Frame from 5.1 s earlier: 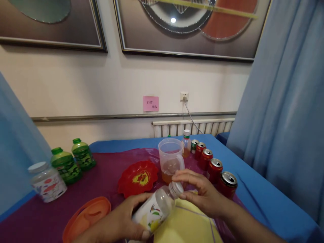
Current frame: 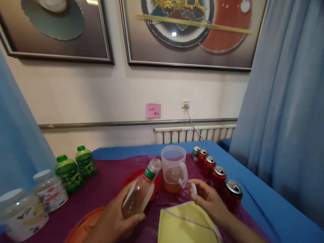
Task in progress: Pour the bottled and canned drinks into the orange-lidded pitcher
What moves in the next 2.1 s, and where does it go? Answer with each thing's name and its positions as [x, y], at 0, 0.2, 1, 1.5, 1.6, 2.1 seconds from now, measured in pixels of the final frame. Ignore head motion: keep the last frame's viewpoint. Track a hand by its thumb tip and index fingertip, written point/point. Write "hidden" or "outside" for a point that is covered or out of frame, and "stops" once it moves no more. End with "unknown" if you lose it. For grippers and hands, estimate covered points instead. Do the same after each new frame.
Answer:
slim clear bottle with green neck band: [140, 193] [141, 166] [148, 147] [158, 141] [163, 142] [168, 140]
small white bottle cap: [193, 190] [197, 204] [200, 205] stops
left hand: [143, 211]/[141, 179] [141, 179]/[140, 157] [141, 154]/[147, 142] [146, 143]/[159, 135] [157, 138]/[165, 137] [161, 138]/[169, 137]
right hand: [191, 194]/[187, 185] [194, 206]/[191, 199] [199, 205]/[192, 207] [198, 208]/[190, 204] [198, 210]/[191, 201] [199, 213]/[193, 202]

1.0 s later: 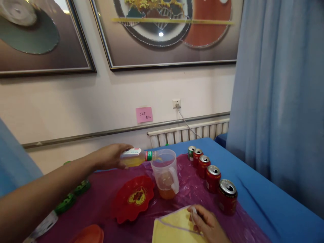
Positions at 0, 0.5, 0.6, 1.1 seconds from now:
slim clear bottle with green neck band: [134, 157] [145, 149] [149, 150] [154, 147]
left hand: [126, 166]/[134, 152] [131, 154]/[146, 143] [143, 146]/[152, 144] [147, 146]/[155, 144]
right hand: [192, 214]/[186, 216] [192, 217]/[185, 212] [192, 219]/[186, 208] [192, 223]/[188, 210]

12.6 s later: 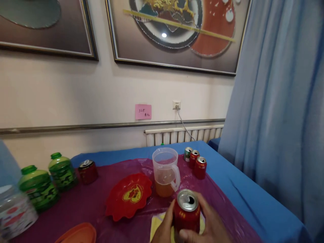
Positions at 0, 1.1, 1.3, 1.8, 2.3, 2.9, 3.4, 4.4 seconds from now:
red cola can: [186, 212] [156, 147] [160, 148] [168, 149] [168, 148] stops
right hand: [180, 231]/[182, 195] [177, 223]/[173, 218] [177, 225]/[173, 220] [177, 230]/[172, 222] stops

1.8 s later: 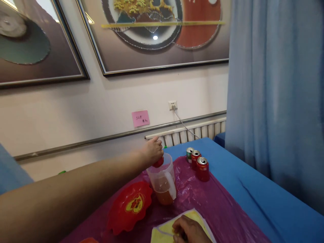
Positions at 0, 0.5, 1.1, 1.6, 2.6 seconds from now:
left hand: [157, 154]/[158, 156] [157, 152]/[159, 154] [156, 152]/[158, 154] [151, 151]/[154, 151] [152, 152]/[159, 151]

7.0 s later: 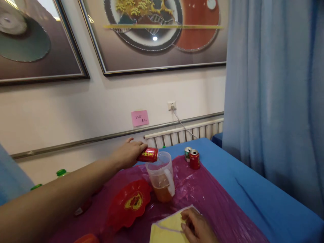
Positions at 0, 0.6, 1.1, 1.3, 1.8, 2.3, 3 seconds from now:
red can with yellow lettering: [147, 155] [154, 155] [154, 154] [154, 154] [153, 153] [152, 152] [151, 150]
left hand: [137, 156]/[146, 152] [150, 149]/[155, 150] [151, 148]/[156, 149] [151, 148]/[155, 149] [150, 148]/[156, 149] [149, 146]/[155, 147] [148, 144]/[154, 144]

